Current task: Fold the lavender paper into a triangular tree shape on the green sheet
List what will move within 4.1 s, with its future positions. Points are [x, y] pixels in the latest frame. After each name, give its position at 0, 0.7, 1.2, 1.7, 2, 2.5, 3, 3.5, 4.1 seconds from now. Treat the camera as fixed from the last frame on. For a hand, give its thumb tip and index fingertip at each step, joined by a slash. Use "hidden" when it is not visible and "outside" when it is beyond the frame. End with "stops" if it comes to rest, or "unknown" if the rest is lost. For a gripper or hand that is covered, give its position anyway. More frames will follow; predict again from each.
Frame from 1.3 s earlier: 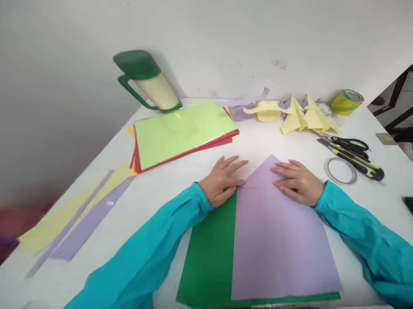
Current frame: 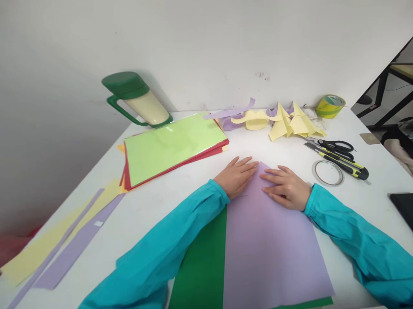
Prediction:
left hand: [249, 177]/[259, 170] [255, 171]/[260, 164] [252, 175]/[257, 168] [247, 177]/[254, 170] [246, 180]/[253, 173] [248, 178]/[254, 173] [254, 172]/[259, 164] stops

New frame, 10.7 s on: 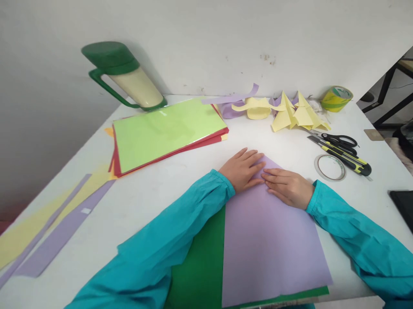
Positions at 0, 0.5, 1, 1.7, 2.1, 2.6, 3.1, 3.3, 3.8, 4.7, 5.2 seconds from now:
left hand: [263, 181]/[264, 165] [264, 181]/[264, 164] [264, 184]/[264, 164] [263, 183]/[262, 164] [255, 164]/[258, 155] [251, 168]/[255, 160] [240, 178]/[247, 170] [234, 183]/[242, 174] [223, 191]/[234, 184] [217, 195]/[228, 194] [216, 193]/[231, 191]

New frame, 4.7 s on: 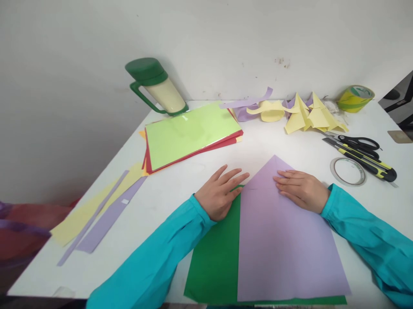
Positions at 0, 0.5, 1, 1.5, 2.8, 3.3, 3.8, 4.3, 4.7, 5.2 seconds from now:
lavender paper sheet: [287, 238] [286, 238] [286, 237] [286, 236] [285, 230] stops
left hand: [232, 193]/[243, 193] [231, 191]/[245, 190] [231, 193]/[244, 193] [246, 185]/[260, 181] [242, 187]/[257, 181] [236, 201]/[250, 190] [244, 175]/[256, 171] [271, 173]/[277, 164] [272, 174]/[279, 166] unknown

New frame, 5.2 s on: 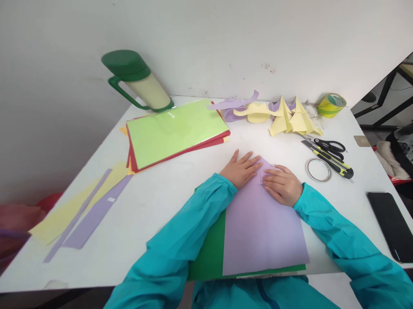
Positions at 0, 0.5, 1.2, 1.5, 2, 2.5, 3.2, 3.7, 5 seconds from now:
right hand: [266, 187]/[260, 186] [277, 169]/[282, 177] [273, 174]/[278, 170] [275, 176]/[276, 172] [275, 176]/[276, 167] [275, 176]/[276, 171] [277, 184]/[270, 178] [266, 197]/[261, 184] [266, 193]/[259, 184]

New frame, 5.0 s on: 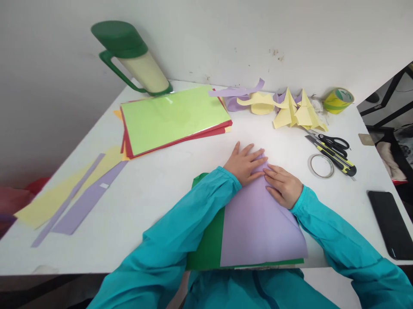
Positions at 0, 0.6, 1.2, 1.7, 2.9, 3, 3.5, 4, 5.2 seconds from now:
left hand: [264, 173]/[267, 159] [264, 173]/[266, 159] [264, 173]/[266, 159] [264, 173]/[266, 160] [264, 172]/[262, 154] [264, 172]/[264, 156] [264, 173]/[265, 155] [265, 186]/[266, 157] [265, 185]/[266, 157]

